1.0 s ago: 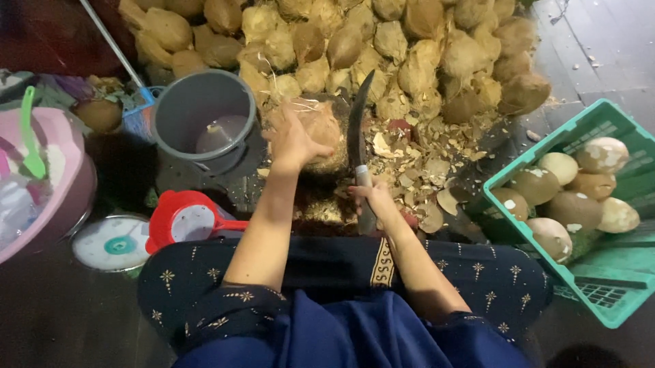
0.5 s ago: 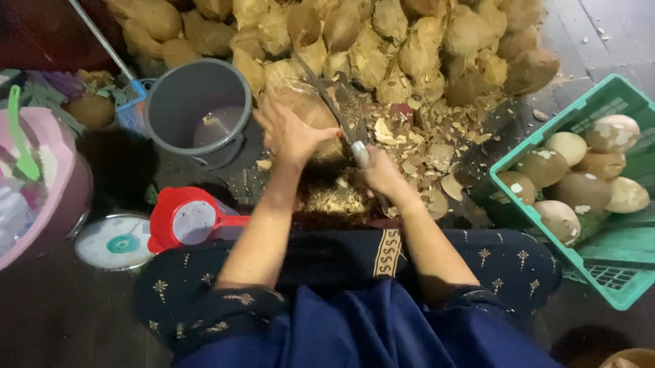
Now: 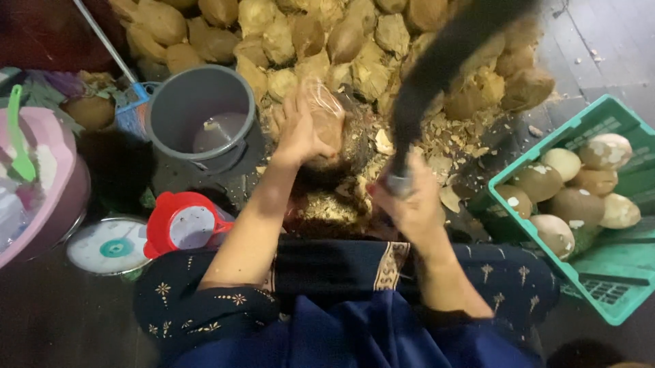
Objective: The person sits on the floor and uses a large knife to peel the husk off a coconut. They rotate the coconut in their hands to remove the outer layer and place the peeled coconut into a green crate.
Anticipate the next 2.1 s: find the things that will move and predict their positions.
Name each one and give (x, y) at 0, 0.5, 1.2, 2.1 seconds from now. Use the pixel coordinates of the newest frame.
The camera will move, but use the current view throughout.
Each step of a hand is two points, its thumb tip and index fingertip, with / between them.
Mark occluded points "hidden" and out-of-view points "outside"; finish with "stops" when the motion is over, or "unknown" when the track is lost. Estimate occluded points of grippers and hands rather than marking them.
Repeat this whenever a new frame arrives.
large curved knife: (425, 87) (414, 78) (353, 144) (376, 134)
brown husked coconut: (315, 121) (320, 121) (308, 131) (306, 135)
left hand: (338, 158)/(303, 77) (330, 158)/(296, 84) (324, 164)/(301, 95) (329, 166)/(290, 106)
right hand: (369, 185)/(381, 174) (368, 175)/(377, 173) (343, 188)/(345, 188) (343, 180)/(357, 174)

